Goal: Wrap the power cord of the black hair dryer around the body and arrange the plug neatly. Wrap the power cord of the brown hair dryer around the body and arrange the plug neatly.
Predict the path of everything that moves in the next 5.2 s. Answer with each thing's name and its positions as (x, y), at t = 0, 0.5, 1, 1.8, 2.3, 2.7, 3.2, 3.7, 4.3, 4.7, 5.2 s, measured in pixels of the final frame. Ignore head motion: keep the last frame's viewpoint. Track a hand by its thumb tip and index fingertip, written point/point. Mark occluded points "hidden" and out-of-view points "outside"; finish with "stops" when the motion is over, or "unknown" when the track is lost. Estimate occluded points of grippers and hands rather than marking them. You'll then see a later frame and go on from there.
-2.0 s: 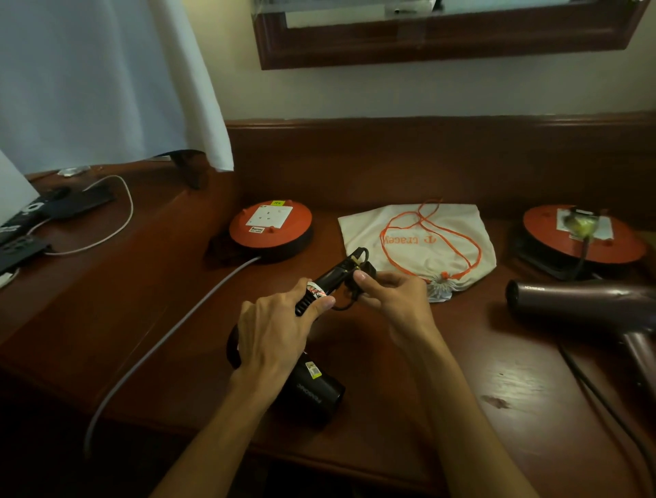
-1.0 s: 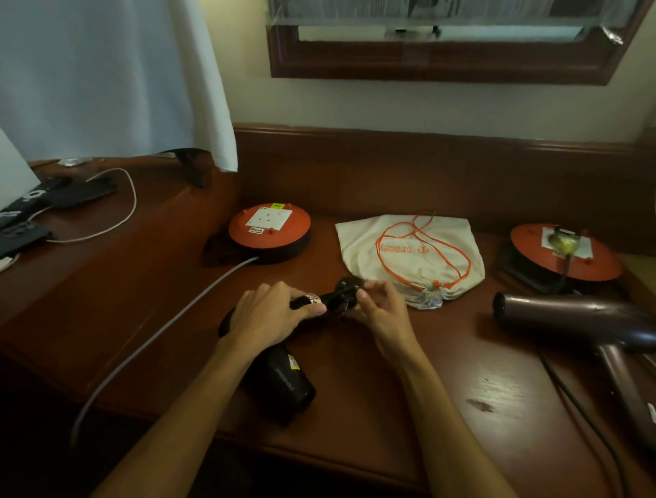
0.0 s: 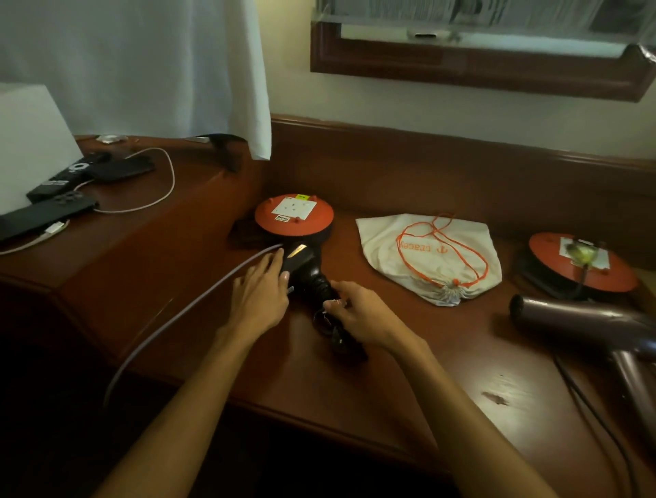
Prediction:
black hair dryer: (308, 277) (314, 267) (314, 266) (301, 257) (307, 271) stops
left hand: (285, 271)/(278, 247) (304, 261)/(297, 236) (309, 249)/(308, 234) (352, 298)/(348, 264) (432, 266)/(409, 263) (423, 266)/(398, 252) (580, 260)/(566, 238) (599, 263)/(587, 241) (579, 267)/(586, 236) (574, 267)/(547, 235) (576, 267)/(547, 234)
right hand: (325, 302)/(330, 279) (316, 284)/(330, 252) (303, 276)/(328, 254) (457, 339)/(455, 319) (473, 283)/(472, 272) (442, 285)/(445, 279) (613, 259)/(611, 247) (595, 264)/(604, 252) (597, 266)/(605, 253) (572, 248)/(594, 240) (584, 235)/(604, 231)

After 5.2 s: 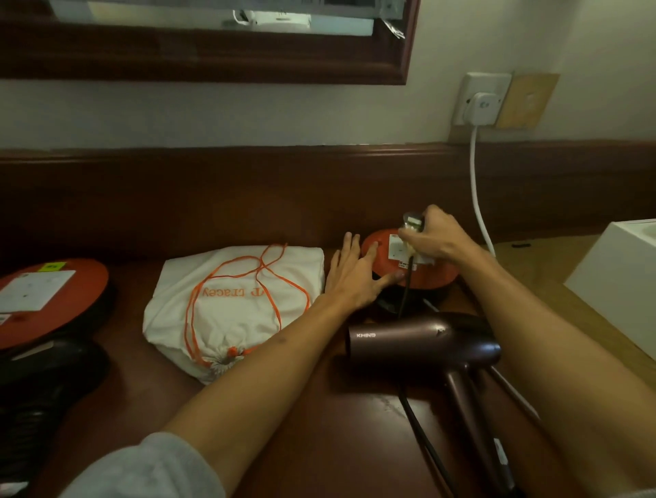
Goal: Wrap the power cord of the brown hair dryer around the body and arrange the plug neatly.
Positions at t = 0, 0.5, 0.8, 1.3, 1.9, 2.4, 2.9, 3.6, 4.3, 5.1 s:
brown hair dryer: (446, 351) (446, 351) (406, 359) (439, 358) (251, 425) (182, 438) (191, 460) (191, 470) (196, 461) (208, 484)
left hand: (401, 271)/(372, 237) (323, 307)/(322, 296) (372, 354)/(362, 308) (366, 373)/(354, 332) (329, 467)/(319, 351) (197, 419)/(205, 391) (224, 463)/(213, 385) (220, 441)/(195, 409) (212, 453)/(200, 375) outside/(244, 439)
right hand: (399, 234)/(417, 224) (343, 266)/(341, 244) (357, 280)/(357, 260) (459, 468)/(475, 409) (332, 461)/(319, 412) (244, 431)/(259, 395) outside/(220, 473) (267, 472)/(248, 470) outside (295, 384)/(316, 387)

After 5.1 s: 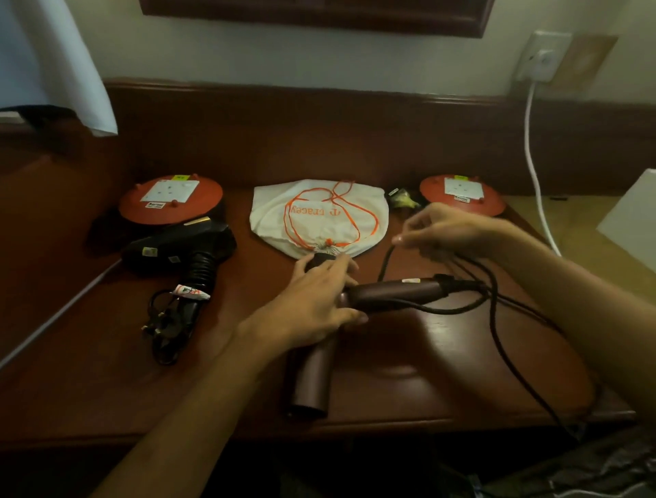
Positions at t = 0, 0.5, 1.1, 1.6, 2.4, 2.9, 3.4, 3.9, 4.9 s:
brown hair dryer: (333, 303) (325, 299) (317, 300) (295, 299) (302, 314) (288, 299) (276, 300) (274, 300) (291, 322)
left hand: (368, 314)/(362, 272) (360, 300)/(371, 263) (352, 305)/(354, 271) (319, 301)/(318, 255) (337, 317)/(346, 245) (316, 300)/(320, 265) (308, 299)/(309, 263) (309, 303)/(309, 267) (328, 336)/(339, 290)
right hand: (395, 244)/(406, 253) (376, 321)/(368, 324) (364, 317)/(379, 324) (351, 313)/(358, 329) (353, 285)/(345, 294) (347, 324)/(323, 300) (338, 321)/(332, 338) (337, 326)/(344, 355) (331, 301)/(359, 297)

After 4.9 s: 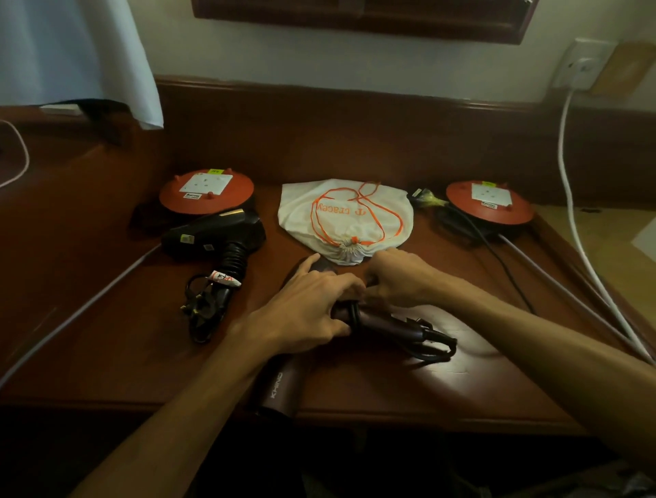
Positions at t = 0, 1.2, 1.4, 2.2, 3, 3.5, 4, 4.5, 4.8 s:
brown hair dryer: (318, 313) (291, 293) (286, 308) (301, 311) (290, 305) (297, 320) (293, 309) (276, 299) (275, 310)
left hand: (353, 328)/(365, 286) (314, 303)/(328, 268) (323, 322)/(341, 287) (356, 315)/(362, 284) (343, 307)/(337, 277) (359, 341)/(342, 299) (354, 307)/(351, 276) (327, 285)/(325, 263) (329, 308)/(331, 279)
right hand: (356, 296)/(383, 295) (352, 318)/(359, 322) (349, 310)/(359, 313) (348, 286)/(338, 259) (361, 332)/(355, 330) (346, 308)/(367, 305) (351, 297)/(367, 310) (371, 332)/(346, 321) (372, 309)/(377, 314)

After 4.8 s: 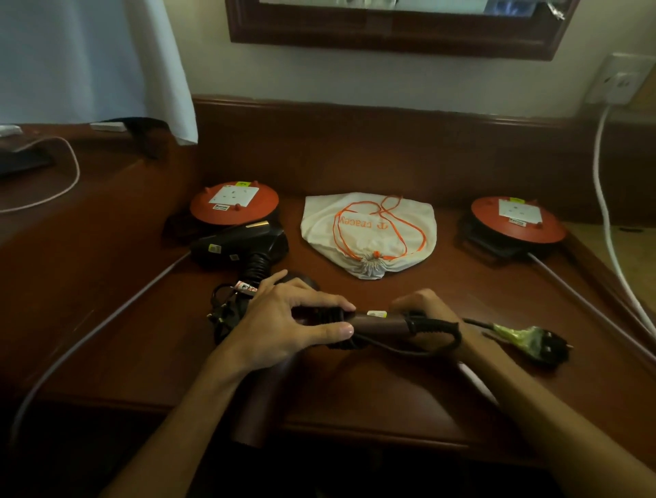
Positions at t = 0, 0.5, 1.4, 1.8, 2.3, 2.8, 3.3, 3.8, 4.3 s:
brown hair dryer: (297, 323) (311, 323) (306, 322) (293, 319) (291, 319) (295, 315) (300, 322) (305, 332) (303, 319)
left hand: (351, 325)/(353, 295) (370, 319)/(363, 286) (357, 315)/(358, 290) (342, 303)/(344, 286) (356, 319)/(346, 281) (355, 326)/(354, 285) (354, 332)/(354, 291) (388, 350)/(368, 274) (381, 326)/(372, 301)
right hand: (393, 325)/(399, 331) (364, 303)/(369, 320) (368, 335)/(360, 331) (369, 330)/(347, 317) (376, 364)/(348, 330) (382, 355)/(355, 324) (383, 335)/(387, 331) (377, 304)/(382, 313) (393, 324)/(374, 294)

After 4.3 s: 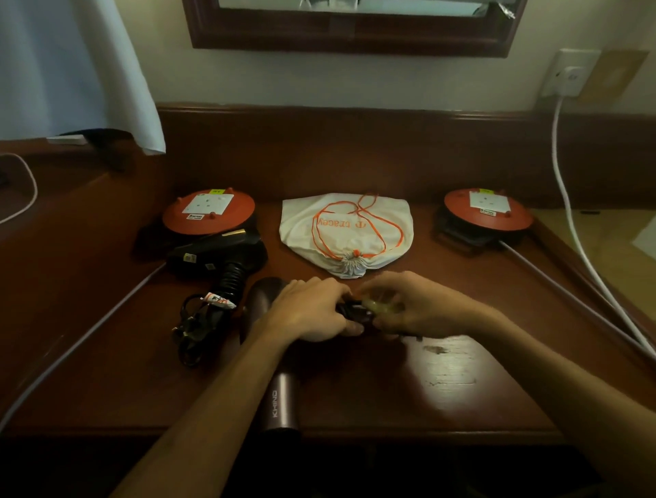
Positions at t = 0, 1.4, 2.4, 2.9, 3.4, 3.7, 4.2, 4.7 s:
left hand: (365, 324)/(355, 300) (361, 321)/(339, 313) (363, 324)/(340, 307) (365, 322)/(342, 304) (365, 322)/(341, 306) (367, 319)/(339, 300) (367, 318)/(339, 283) (369, 318)/(341, 285)
right hand: (376, 320)/(356, 293) (390, 320)/(390, 294) (376, 326)/(379, 298) (383, 311)/(378, 288) (385, 323)/(380, 290) (386, 314)/(372, 277) (381, 301)/(366, 282) (393, 318)/(377, 284)

